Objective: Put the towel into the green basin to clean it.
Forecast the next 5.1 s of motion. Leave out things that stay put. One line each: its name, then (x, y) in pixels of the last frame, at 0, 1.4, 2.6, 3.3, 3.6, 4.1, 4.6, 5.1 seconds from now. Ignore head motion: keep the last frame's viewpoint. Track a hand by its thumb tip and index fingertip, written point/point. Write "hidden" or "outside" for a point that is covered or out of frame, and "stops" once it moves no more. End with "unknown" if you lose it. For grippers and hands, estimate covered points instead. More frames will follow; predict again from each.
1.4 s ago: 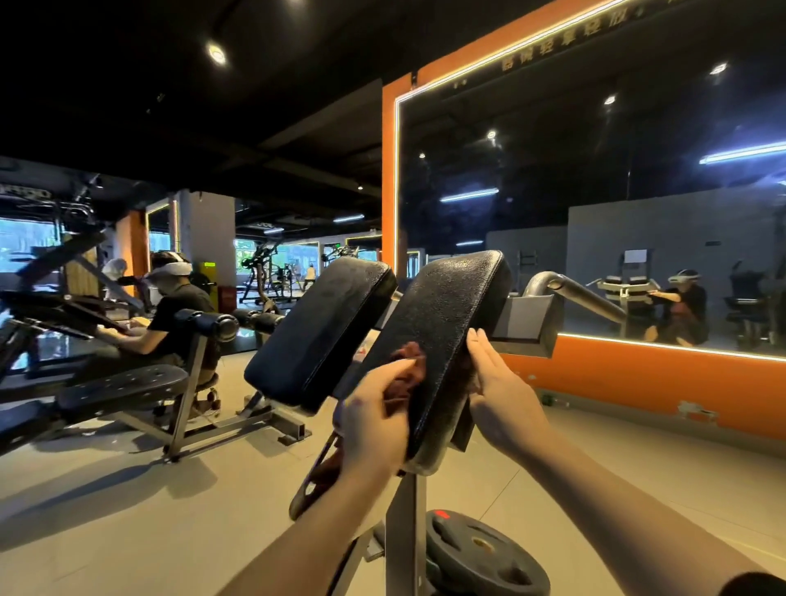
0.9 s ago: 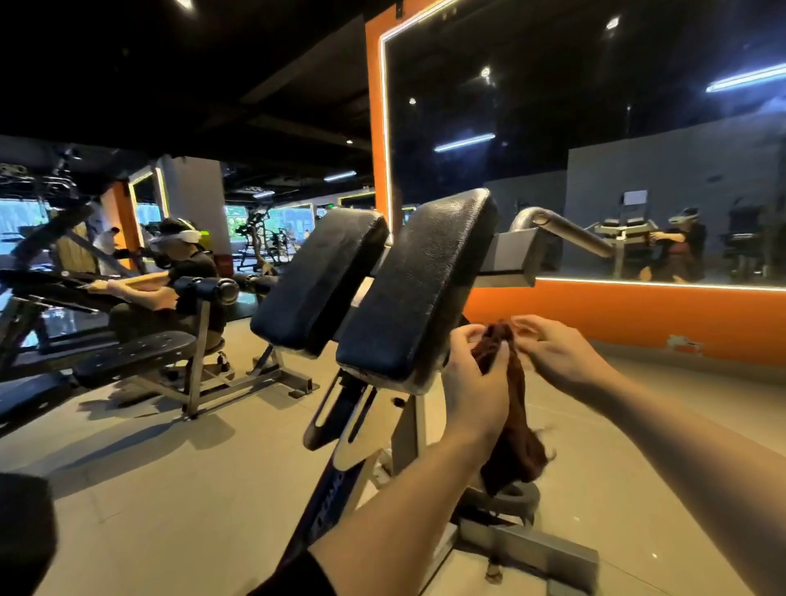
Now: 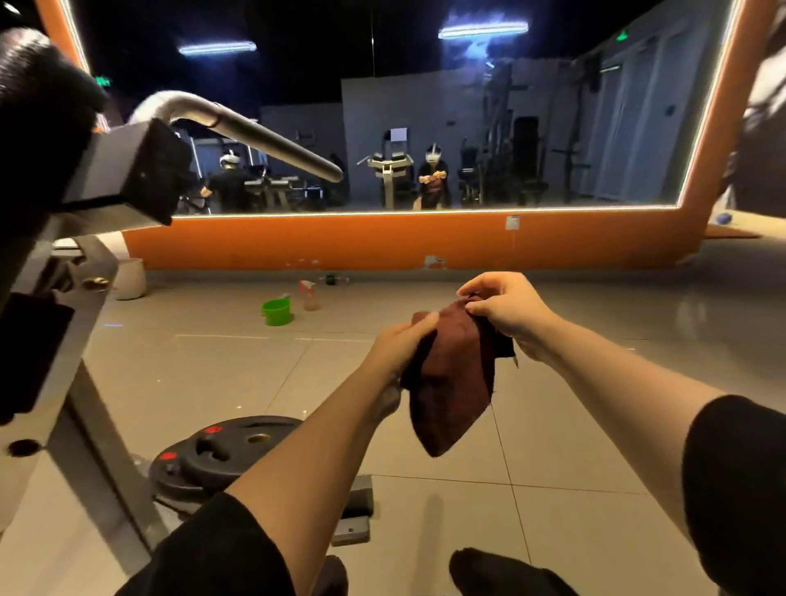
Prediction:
dark red towel: (452, 375) (426, 382) (524, 234) (511, 112) (479, 103) (421, 121) (339, 143) (299, 178)
left hand: (437, 318)/(444, 331) (412, 379)/(415, 355) (499, 239)/(501, 222) (481, 104)/(475, 103) (477, 84)/(476, 100) (411, 113)/(414, 109) (325, 140)/(331, 135) (286, 177)/(287, 175)
right hand: (468, 307)/(455, 298) (439, 384)/(436, 377) (557, 223)/(538, 217) (529, 93)/(538, 84) (476, 79)/(475, 84) (423, 110)/(416, 105) (342, 137)/(343, 135) (304, 174)/(299, 169)

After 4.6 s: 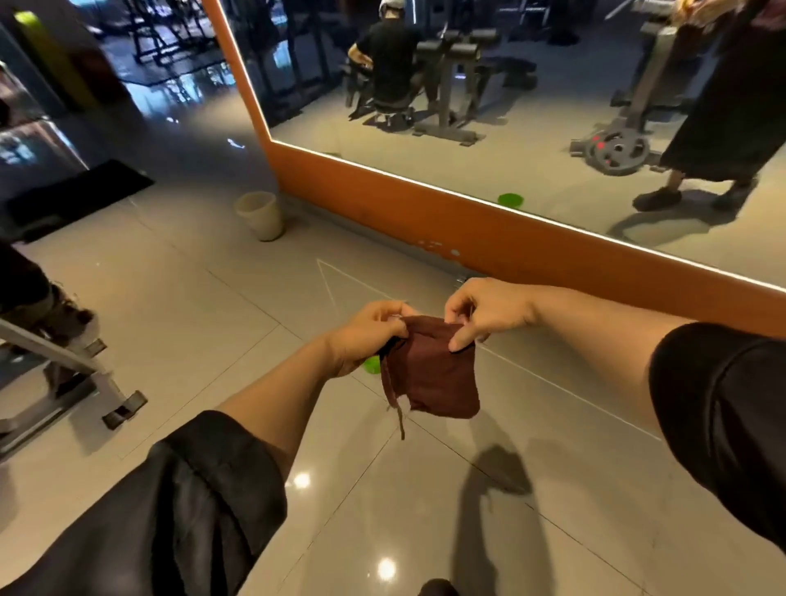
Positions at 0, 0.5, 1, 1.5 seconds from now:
dark red towel: (432, 366) (390, 272) (360, 306) (356, 324)
left hand: (402, 337)/(418, 332) (365, 267)/(369, 260) (345, 312)/(351, 304) (348, 332)/(351, 326)
right hand: (448, 348)/(454, 337) (400, 264)/(393, 252) (373, 308)/(370, 305) (374, 325)/(371, 322)

